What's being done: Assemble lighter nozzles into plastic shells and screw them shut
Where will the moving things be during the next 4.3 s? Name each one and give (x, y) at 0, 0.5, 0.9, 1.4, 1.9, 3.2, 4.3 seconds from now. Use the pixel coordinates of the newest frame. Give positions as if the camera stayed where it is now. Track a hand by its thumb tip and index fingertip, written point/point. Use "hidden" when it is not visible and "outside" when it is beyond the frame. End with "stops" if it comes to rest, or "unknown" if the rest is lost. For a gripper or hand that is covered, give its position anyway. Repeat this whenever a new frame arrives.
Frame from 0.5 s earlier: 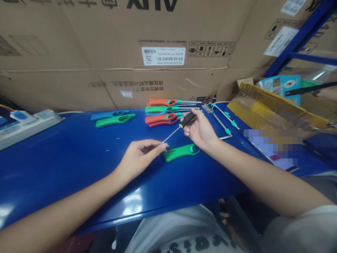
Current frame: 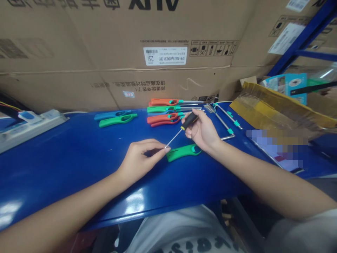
black and yellow screwdriver: (184, 126) (186, 126) (187, 127) (186, 145) (180, 144) (183, 133) (168, 133)
left hand: (169, 150)/(169, 151) (169, 151)/(170, 152) (170, 152)/(170, 154) (179, 177)/(181, 180) (178, 174)/(178, 178) (172, 164)/(176, 150) (175, 162)/(178, 153)
right hand: (192, 104)/(189, 116) (193, 104)/(190, 116) (194, 107)/(191, 117) (187, 132)/(178, 135) (178, 155)/(170, 127) (176, 142)/(183, 116) (164, 131)/(153, 120)

